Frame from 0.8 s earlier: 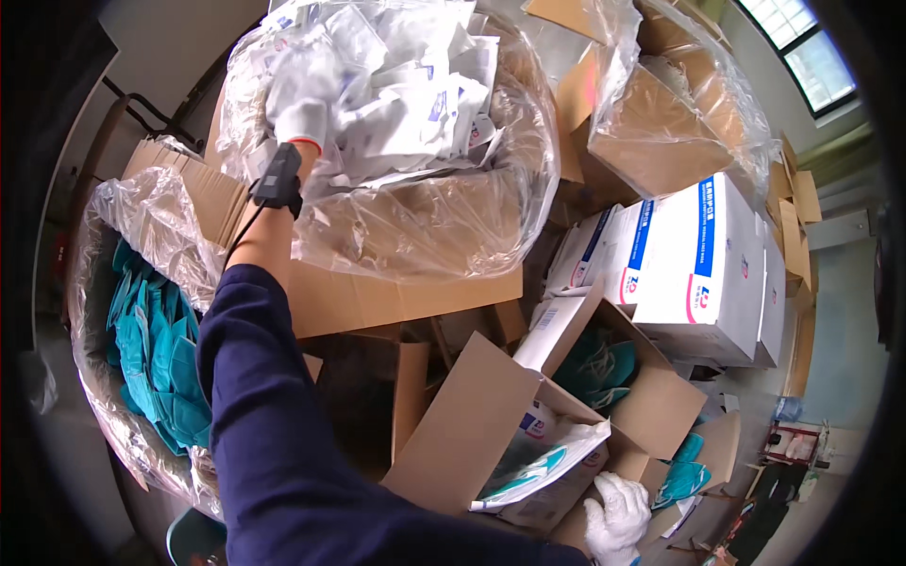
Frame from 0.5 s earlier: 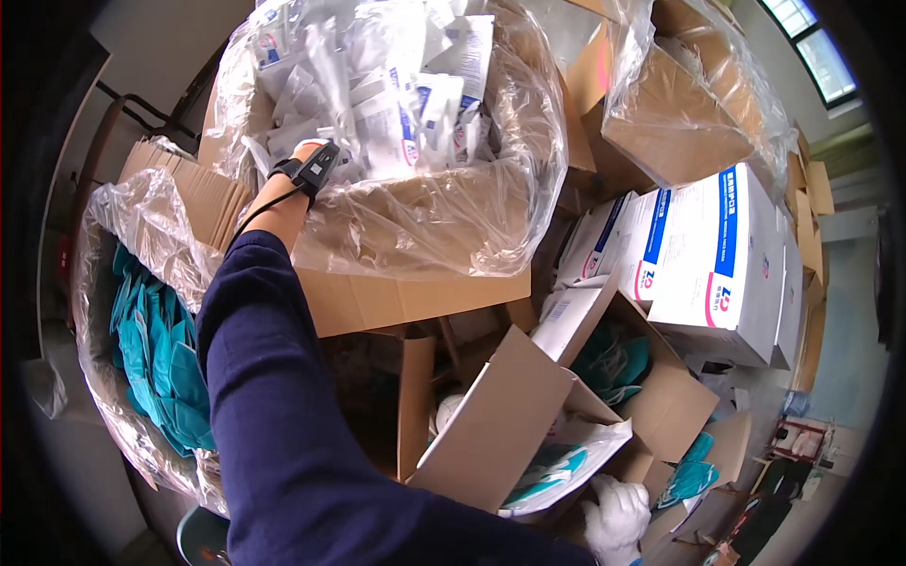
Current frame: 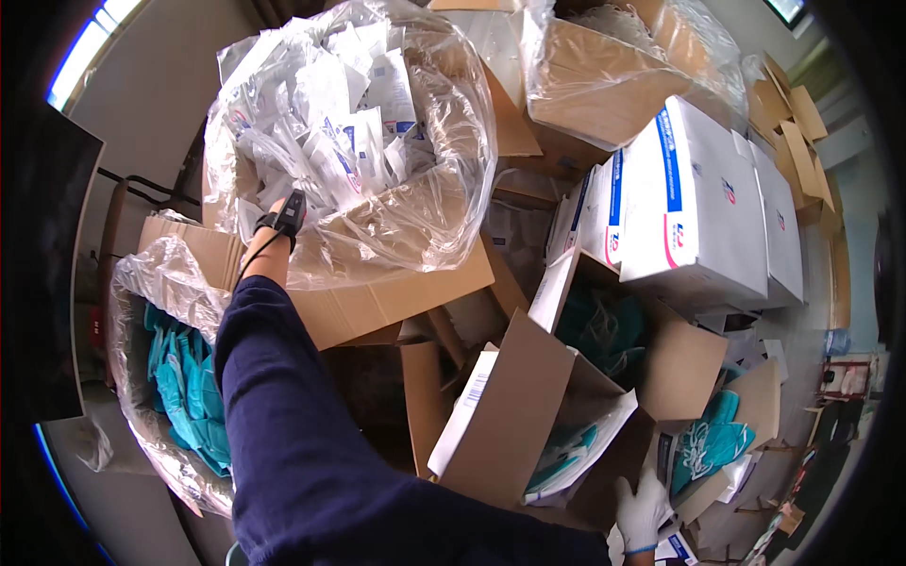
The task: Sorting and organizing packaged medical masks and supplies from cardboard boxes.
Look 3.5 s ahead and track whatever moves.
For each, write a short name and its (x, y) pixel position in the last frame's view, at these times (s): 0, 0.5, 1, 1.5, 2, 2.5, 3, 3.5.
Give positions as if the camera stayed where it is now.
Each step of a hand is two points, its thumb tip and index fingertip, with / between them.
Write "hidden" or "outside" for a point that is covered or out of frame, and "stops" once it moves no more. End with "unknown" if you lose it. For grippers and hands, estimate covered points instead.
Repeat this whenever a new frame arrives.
white packet with teal mask: (580, 450) (580, 450) (499, 444) (481, 442) (533, 505) (512, 509) stops
white mask packet with blue label: hidden (577, 487) (577, 487) (577, 487) (577, 487) (575, 488) (610, 519) (618, 538)
left hand: (307, 214)/(302, 204) (291, 200)/(280, 175) (528, 467)/(515, 419) (490, 432)/(466, 401) (527, 451)/(502, 445) (558, 454)/(541, 434) (601, 503)/(603, 484) (594, 520)/(595, 504)
right hand: (625, 485)/(639, 470) (638, 502)/(648, 509) (628, 509)/(638, 509) (618, 504)/(628, 501) (619, 502)/(626, 499) (618, 505)/(633, 495) (625, 510)/(652, 493) (621, 532)/(648, 528)

